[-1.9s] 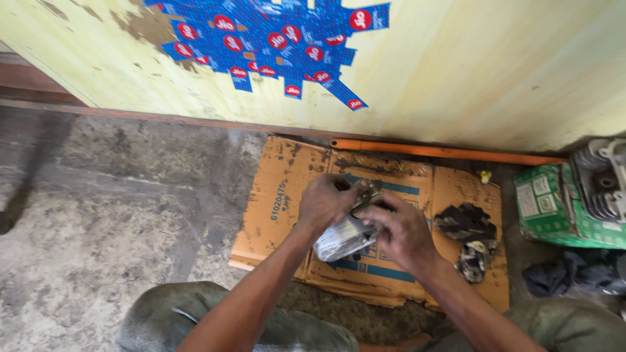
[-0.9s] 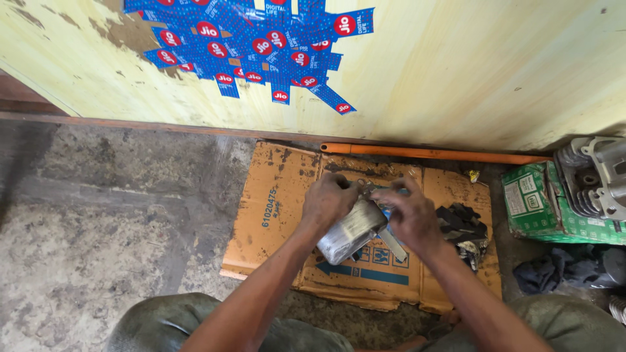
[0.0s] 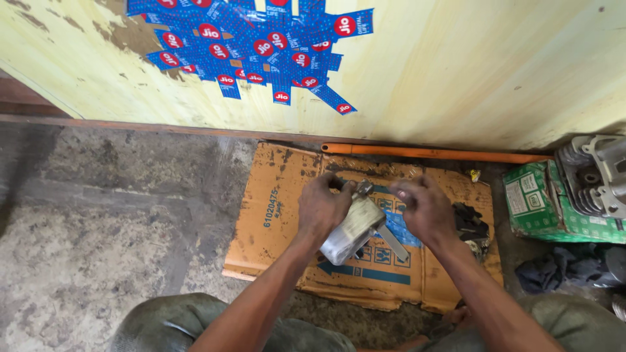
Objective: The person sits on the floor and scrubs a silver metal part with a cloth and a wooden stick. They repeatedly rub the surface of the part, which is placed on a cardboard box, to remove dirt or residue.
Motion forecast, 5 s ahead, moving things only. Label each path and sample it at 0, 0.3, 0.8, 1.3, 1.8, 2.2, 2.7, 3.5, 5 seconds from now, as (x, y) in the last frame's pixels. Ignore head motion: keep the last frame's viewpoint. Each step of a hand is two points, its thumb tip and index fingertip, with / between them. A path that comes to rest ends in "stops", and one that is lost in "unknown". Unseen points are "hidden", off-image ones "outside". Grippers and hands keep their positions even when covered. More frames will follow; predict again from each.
silver metal engine cover: (351, 227) (352, 232) (352, 238) (344, 238) (342, 241) (344, 236) (343, 239) (334, 239) (324, 227)
small dark abrasive cloth: hidden (375, 200) (376, 208) (368, 220) (366, 223) (372, 213) (374, 215) (365, 218) (384, 207)
left hand: (351, 185)/(343, 191) (358, 189)/(348, 193) (357, 196)/(372, 168) (363, 175)/(366, 190) (354, 168)/(364, 188) (348, 166)/(359, 188) (351, 176)/(357, 194) (345, 195)/(346, 194) (334, 181)/(338, 178)
right hand: (403, 194)/(389, 184) (375, 200)/(373, 188) (376, 201)/(369, 190) (380, 223)/(361, 213) (375, 215)/(357, 211) (375, 213)/(360, 209) (375, 207)/(364, 204) (367, 214)/(356, 209) (371, 208)/(366, 196)

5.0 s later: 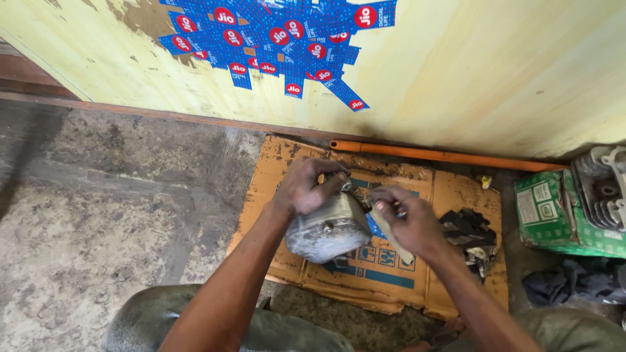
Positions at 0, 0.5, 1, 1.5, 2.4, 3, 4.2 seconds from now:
silver metal engine cover: (329, 225) (336, 221) (327, 208) (301, 209) (299, 213) stops
small dark abrasive cloth: (391, 207) (373, 212) (363, 228) (391, 211) (346, 208) (346, 215) (349, 212)
left hand: (342, 178)/(345, 175) (362, 199)/(309, 168) (353, 209)/(315, 168) (336, 228)/(309, 168) (336, 197)/(296, 169) stops
right hand: (378, 207)/(373, 195) (365, 211)/(365, 199) (362, 213)/(355, 208) (383, 209)/(384, 205) (344, 211)/(348, 210) (343, 212)/(346, 213) (344, 215)/(343, 209)

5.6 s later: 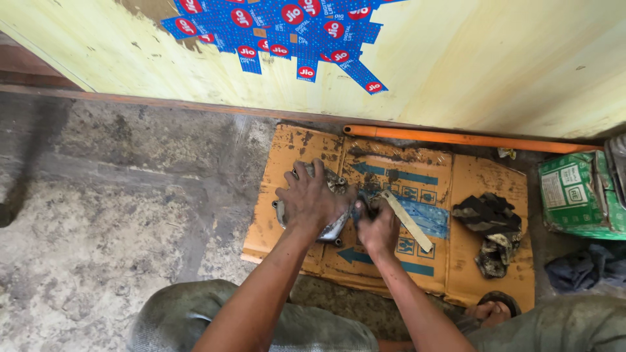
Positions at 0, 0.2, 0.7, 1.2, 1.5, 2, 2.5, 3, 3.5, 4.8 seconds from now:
small dark abrasive cloth: (364, 207) (365, 202) (367, 200) (370, 199) (366, 205) (367, 205) (372, 223) (365, 205) (366, 207) (367, 221)
right hand: (358, 202)/(367, 211) (359, 197)/(363, 207) (361, 196)/(365, 205) (363, 194)/(366, 205) (361, 196)/(366, 207) (361, 203)/(365, 207) (368, 218)/(373, 217) (366, 217)/(364, 199) (363, 214)/(363, 200) (360, 218)/(357, 205)

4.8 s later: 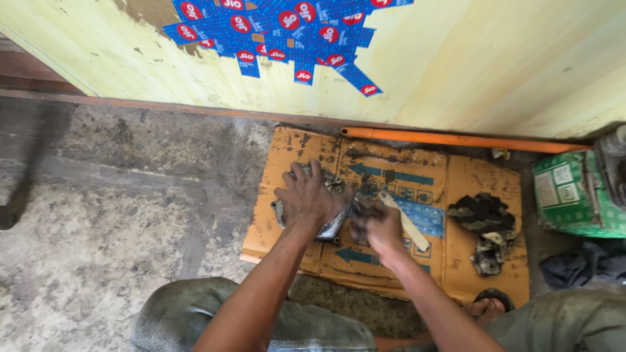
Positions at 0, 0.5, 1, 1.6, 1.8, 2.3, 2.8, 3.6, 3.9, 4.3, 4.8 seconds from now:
silver metal engine cover: (313, 206) (316, 205) (315, 203) (314, 203) (313, 202) (312, 203) (312, 203) (316, 202) (340, 202) (355, 193) (340, 211)
small dark abrasive cloth: (363, 220) (367, 196) (356, 202) (360, 201) (358, 205) (353, 211) (353, 214) (397, 203) (421, 192) (404, 185) (376, 189)
left hand: (354, 188)/(311, 158) (353, 187)/(310, 158) (352, 187)/(310, 158) (351, 186)/(309, 156) (350, 186)/(309, 158) (350, 186)/(308, 158) (352, 184)/(308, 156) (359, 214)/(308, 157) (358, 223)/(327, 143) (364, 217)/(343, 144) (358, 238)/(340, 196)
right hand: (356, 217)/(353, 204) (364, 200)/(370, 195) (357, 208)/(357, 193) (356, 207)/(355, 192) (355, 209)/(354, 194) (352, 217)/(350, 191) (353, 213)/(351, 189) (399, 212)/(399, 199) (417, 191)/(410, 196) (398, 189)/(392, 185) (372, 193)/(370, 182)

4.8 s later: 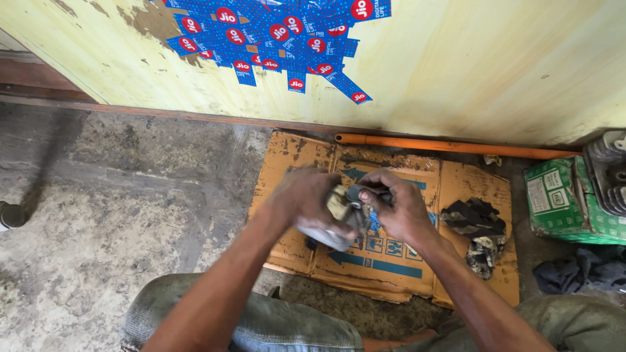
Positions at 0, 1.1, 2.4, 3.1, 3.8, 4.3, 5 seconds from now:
silver metal engine cover: (331, 215) (346, 219) (342, 220) (345, 220) (344, 219) stops
small dark abrasive cloth: (366, 195) (378, 194) (368, 202) (370, 200) (372, 203) (386, 193) (373, 197)
left hand: (346, 241)/(332, 200) (345, 176)/(338, 212) (341, 179)/(336, 211) (344, 179)/(337, 213) (343, 175)/(340, 208) (342, 173)/(335, 210) (345, 175)/(340, 209)
right hand: (362, 198)/(360, 188) (375, 195)/(374, 193) (368, 201)/(364, 190) (374, 201)/(366, 190) (374, 206)/(362, 193) (375, 191)/(371, 178) (374, 191)/(367, 183)

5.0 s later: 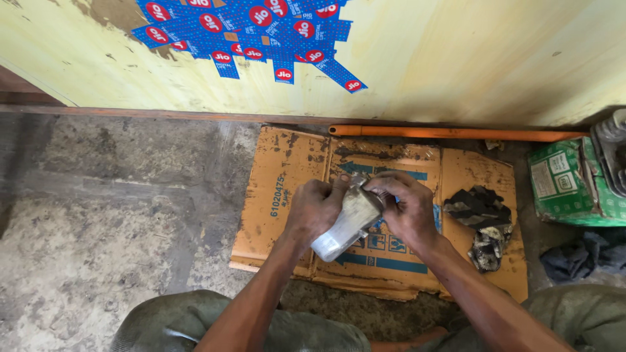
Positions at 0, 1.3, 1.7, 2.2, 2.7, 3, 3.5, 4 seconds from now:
small dark abrasive cloth: (377, 198) (376, 199) (375, 199) (377, 202) (380, 200) (399, 172) (409, 170) (372, 195)
left hand: (344, 177)/(341, 213) (341, 179)/(333, 211) (343, 176)/(335, 211) (341, 174)/(340, 209) (345, 175)/(340, 209) (333, 172)/(330, 198) (330, 166)/(332, 197) (360, 209)/(341, 178)
right hand: (377, 191)/(369, 184) (378, 193)/(367, 186) (376, 191)/(365, 180) (368, 195)/(362, 188) (371, 195)/(364, 190) (393, 175)/(391, 162) (395, 167)/(392, 153) (368, 210)/(362, 156)

